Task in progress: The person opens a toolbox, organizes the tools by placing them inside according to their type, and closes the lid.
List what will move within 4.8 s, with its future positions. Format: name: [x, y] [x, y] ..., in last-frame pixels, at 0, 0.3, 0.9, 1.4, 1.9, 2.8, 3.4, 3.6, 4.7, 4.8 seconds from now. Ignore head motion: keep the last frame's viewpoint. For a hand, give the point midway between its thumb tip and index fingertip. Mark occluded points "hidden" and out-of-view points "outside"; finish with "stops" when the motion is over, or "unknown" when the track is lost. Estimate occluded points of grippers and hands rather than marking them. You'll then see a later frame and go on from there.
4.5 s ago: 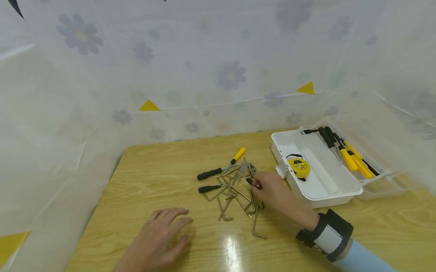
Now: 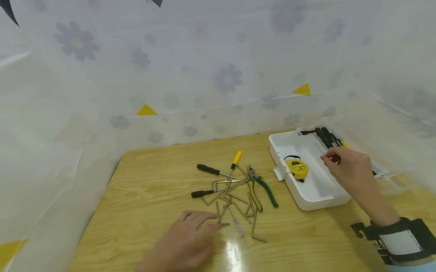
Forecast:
clear tester screwdriver: [236, 223] [236, 223] [236, 223] [236, 223] [260, 207] [300, 180] [345, 166] [345, 166] [331, 161] [331, 161]
left hand: [219, 236] [228, 243] [222, 248] [185, 227] [177, 229] [192, 233] [214, 245] [214, 246] [191, 240] unknown
right hand: [325, 160] [338, 165] [330, 158] [252, 214] [244, 227] [308, 184] [353, 174] [350, 174] [241, 184] unknown

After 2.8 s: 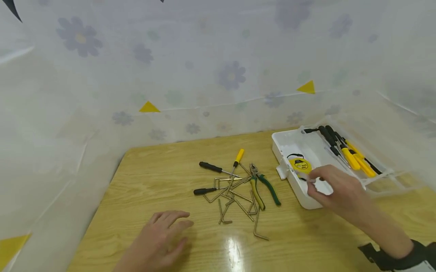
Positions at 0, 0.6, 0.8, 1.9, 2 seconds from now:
clear tester screwdriver: [305, 178] [350, 165] [349, 164] [335, 160] [335, 160]
left hand: [194, 230] [216, 243] [216, 244] [193, 237] unknown
right hand: [312, 182] [358, 172] [355, 173] [244, 182] unknown

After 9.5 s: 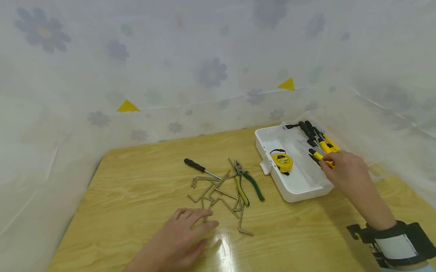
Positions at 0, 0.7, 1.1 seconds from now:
left hand: [214, 233] [205, 232] unknown
right hand: [324, 163] [307, 156] unknown

